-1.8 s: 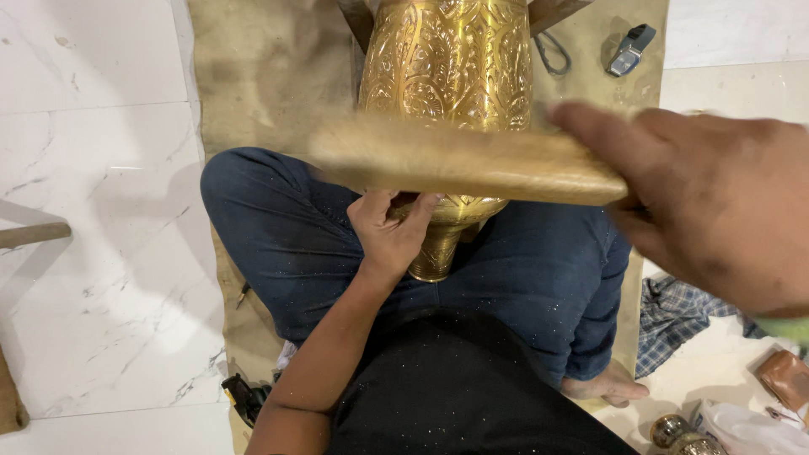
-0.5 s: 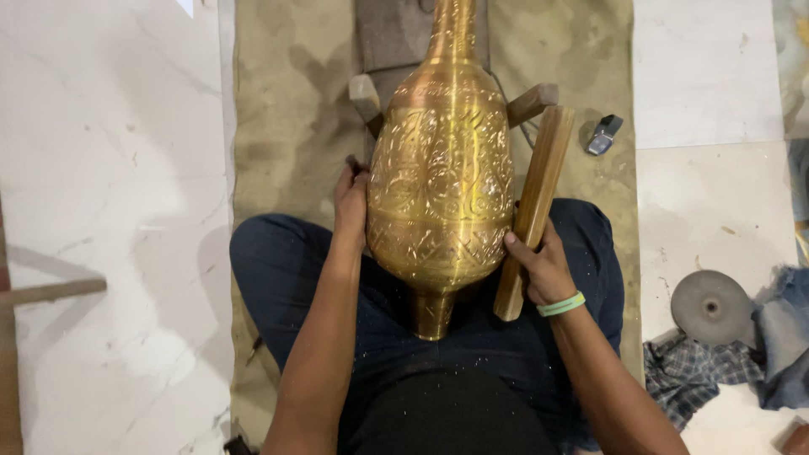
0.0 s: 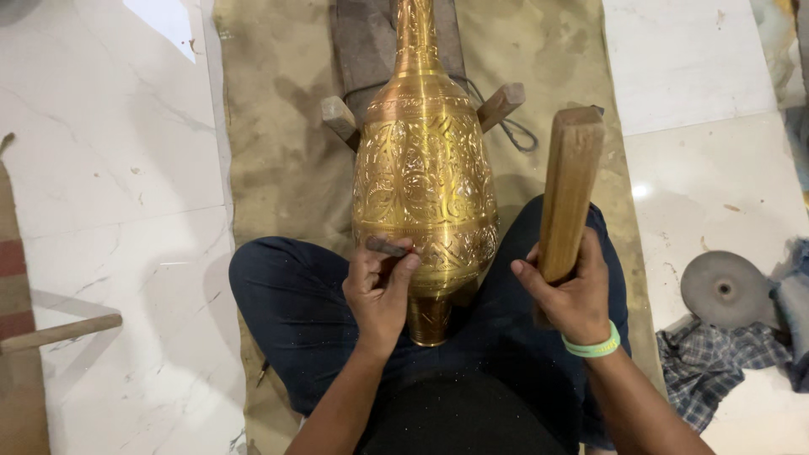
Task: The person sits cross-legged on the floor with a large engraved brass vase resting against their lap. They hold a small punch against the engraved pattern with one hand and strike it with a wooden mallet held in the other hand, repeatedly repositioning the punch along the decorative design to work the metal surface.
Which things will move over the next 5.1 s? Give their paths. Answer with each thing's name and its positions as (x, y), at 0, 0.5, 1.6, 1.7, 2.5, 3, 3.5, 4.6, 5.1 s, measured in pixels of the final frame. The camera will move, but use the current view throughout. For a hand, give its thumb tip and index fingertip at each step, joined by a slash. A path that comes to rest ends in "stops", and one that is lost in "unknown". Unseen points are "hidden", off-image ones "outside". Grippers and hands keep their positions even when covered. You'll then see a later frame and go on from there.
wooden mallet stick: (565, 217) (493, 223) (509, 239) (496, 245) (509, 232) (482, 243) (497, 236) (473, 257) (518, 208)
small metal punch: (389, 248) (403, 253) (400, 275) (398, 283) (401, 275) (399, 288) (399, 280) hidden (400, 243)
left hand: (412, 256)/(390, 235) (424, 257)/(399, 239) (427, 258)/(412, 252) (424, 258)/(412, 253) (427, 258)/(410, 248) (425, 259)/(413, 253) (425, 259)/(411, 252) (419, 263)/(407, 255) (424, 250)/(402, 228)
right hand: (521, 265)/(556, 243) (531, 264)/(529, 212) (574, 252)/(521, 205) (546, 266)/(492, 204) (552, 245)/(504, 189) (525, 264)/(481, 204) (550, 252)/(505, 203) (526, 261)/(480, 197) (550, 254)/(546, 180)

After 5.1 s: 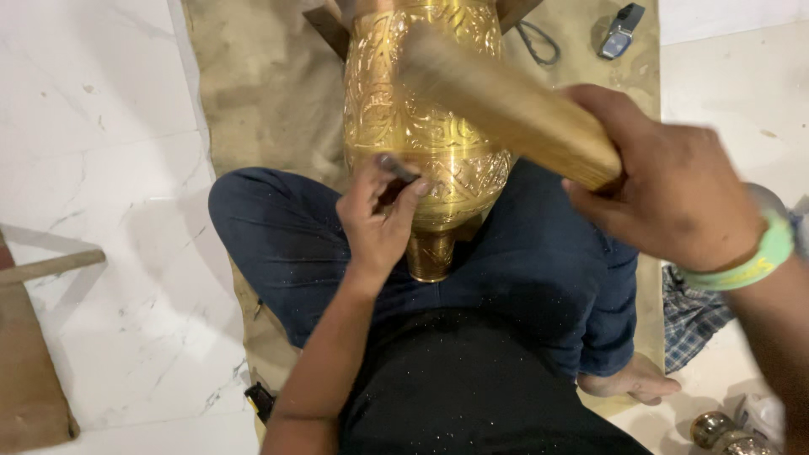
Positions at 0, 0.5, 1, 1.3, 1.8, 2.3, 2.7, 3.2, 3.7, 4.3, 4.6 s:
wooden mallet stick: (544, 126) (602, 204) (599, 193) (588, 216) (564, 183) (562, 155) (578, 171) (540, 184) (561, 186) (554, 179) (556, 176)
small metal punch: (399, 171) (462, 170) (451, 167) (459, 175) (418, 163) (414, 185) (407, 205) (401, 218) (402, 212) (407, 206) (410, 204)
left hand: (426, 179)/(401, 152) (449, 187)/(477, 148) (450, 192)/(457, 157) (448, 192)/(463, 161) (430, 179)/(415, 154) (436, 189)/(412, 168) (430, 189)/(411, 175) (428, 190)/(412, 181) (427, 190)/(413, 179) (437, 188)/(418, 176) (440, 191)/(423, 174)
right hand: (577, 183)/(585, 88) (553, 256)/(599, 208) (580, 253)/(612, 177) (567, 268)/(610, 215) (606, 258)/(613, 172) (548, 213)/(579, 166) (606, 207)/(569, 128) (597, 204)/(556, 131) (608, 217)/(562, 139) (600, 214)/(575, 122) (610, 207)/(584, 130)

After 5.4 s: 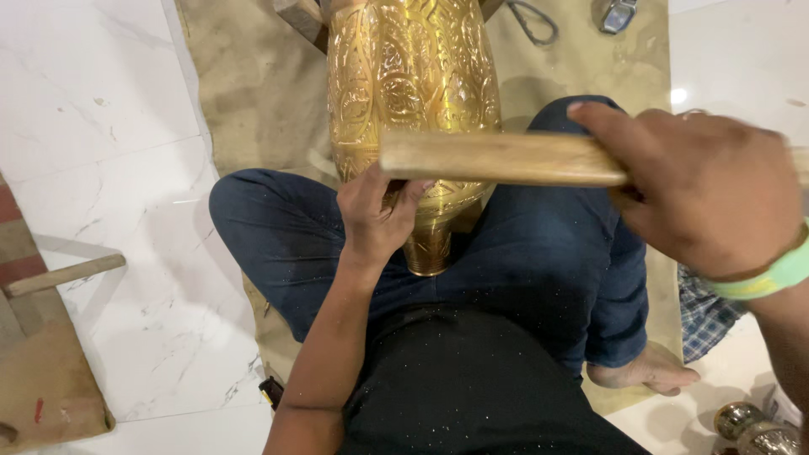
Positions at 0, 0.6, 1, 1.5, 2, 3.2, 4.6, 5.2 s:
wooden mallet stick: (562, 161) (567, 173) (567, 171) (569, 165) (568, 172) (593, 181) (568, 196) (687, 175)
small metal punch: (396, 188) (399, 185) (412, 173) (420, 163) (407, 181) (436, 163) stops
left hand: (433, 176)/(414, 151) (433, 174)/(413, 145) (431, 173)/(413, 146) (435, 174)/(420, 150) (435, 176)/(420, 152) (447, 185)/(435, 155) stops
right hand: (592, 188)/(584, 121) (615, 211)/(588, 129) (619, 214)/(588, 130) (621, 211)/(588, 130) (617, 209)/(601, 132) (579, 235)/(617, 157) (578, 264)/(603, 189) (588, 243)/(644, 178)

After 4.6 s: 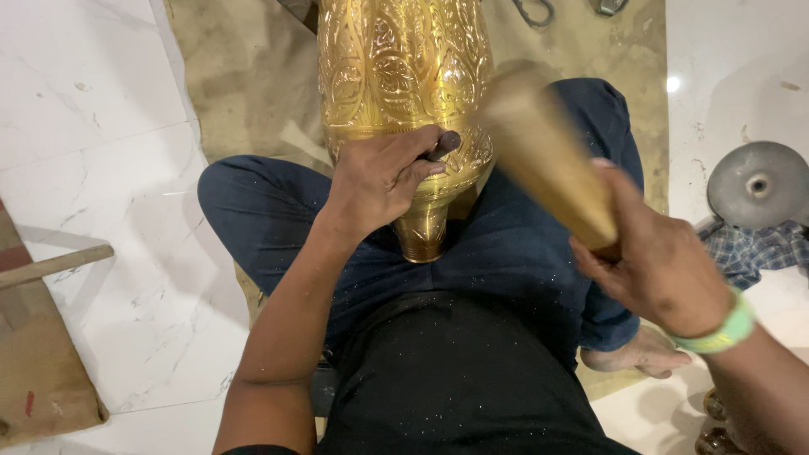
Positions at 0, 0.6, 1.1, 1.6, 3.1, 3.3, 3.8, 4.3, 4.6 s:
wooden mallet stick: (565, 179) (687, 153) (595, 195) (608, 179) (647, 206) (609, 195) (637, 186) (599, 186) (525, 183)
small metal punch: (441, 145) (436, 146) (447, 156) (445, 169) (458, 175) (456, 175) (454, 173) (444, 176) (436, 174)
left hand: (437, 167)/(438, 135) (437, 168)/(434, 138) (438, 178)/(439, 147) (436, 185)/(449, 150) (439, 190)/(467, 163) (439, 185)/(467, 163) (432, 186)/(458, 157) (431, 187)/(454, 162) (431, 190)/(449, 161)
right hand: (575, 248)/(600, 172) (586, 224)/(643, 158) (573, 241)/(617, 164) (534, 258)/(572, 233) (548, 259)/(598, 213) (535, 250)/(578, 217) (553, 245)/(593, 221) (537, 230)/(567, 206) (547, 237)/(564, 200)

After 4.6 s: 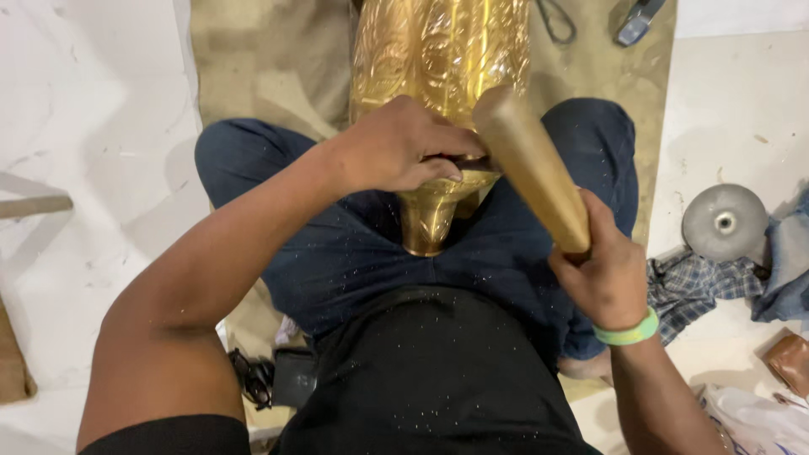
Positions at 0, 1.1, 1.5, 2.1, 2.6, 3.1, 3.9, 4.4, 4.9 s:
wooden mallet stick: (546, 187) (580, 169) (542, 174) (542, 163) (556, 163) (557, 172) (557, 201) (606, 180) (628, 131)
small metal punch: (470, 163) (474, 158) (458, 157) (456, 156) (461, 156) (454, 159) (446, 168) (323, 142) (454, 88)
left hand: (463, 179)/(486, 152) (454, 167)/(484, 140) (453, 173)/(472, 139) (450, 171)/(470, 140) (447, 168)/(464, 143) (440, 175)/(450, 153) (442, 172)/(455, 151) (339, 146)/(321, 121) (458, 122)/(454, 65)
right hand: (559, 242)/(583, 207) (579, 214)/(613, 170) (568, 230)/(576, 173) (571, 217)/(584, 173) (553, 215)/(578, 159) (561, 215)/(590, 154) (563, 227)/(588, 178) (548, 224)/(577, 187) (558, 188)/(604, 160)

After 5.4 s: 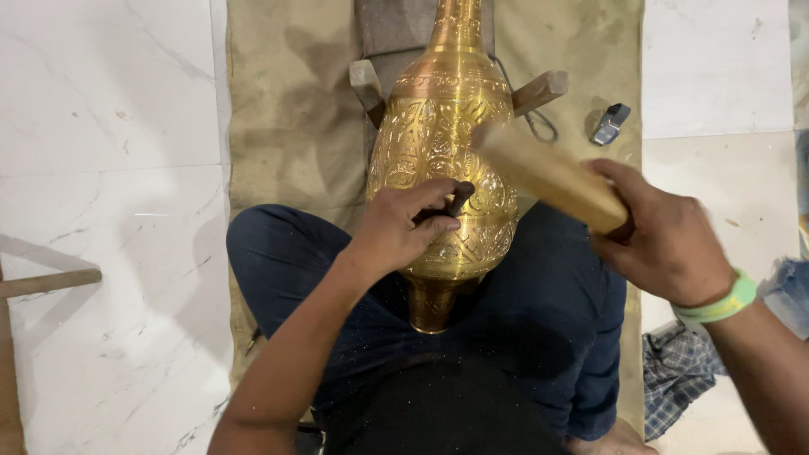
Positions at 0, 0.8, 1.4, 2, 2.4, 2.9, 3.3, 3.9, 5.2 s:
wooden mallet stick: (569, 190) (578, 207) (588, 133) (486, 196) (485, 195) (526, 198) (494, 186) (484, 210) (619, 136)
small metal punch: (458, 198) (432, 192) (422, 212) (403, 224) (410, 226) (399, 236) (405, 234) (398, 241) (457, 199)
left hand: (456, 228)/(455, 185) (440, 218)/(432, 181) (433, 230)/(425, 202) (424, 234)/(399, 212) (429, 233)/(411, 226) (418, 245)/(402, 228) (418, 246)/(406, 222) (416, 243)/(401, 237) (455, 225)/(453, 189)
right hand: (600, 237)/(597, 165) (617, 253)/(611, 190) (555, 212)/(573, 145) (542, 218)/(503, 151) (532, 229)/(496, 143) (576, 240)/(544, 169) (540, 236)/(509, 154) (535, 210)/(495, 158) (577, 228)/(595, 169)

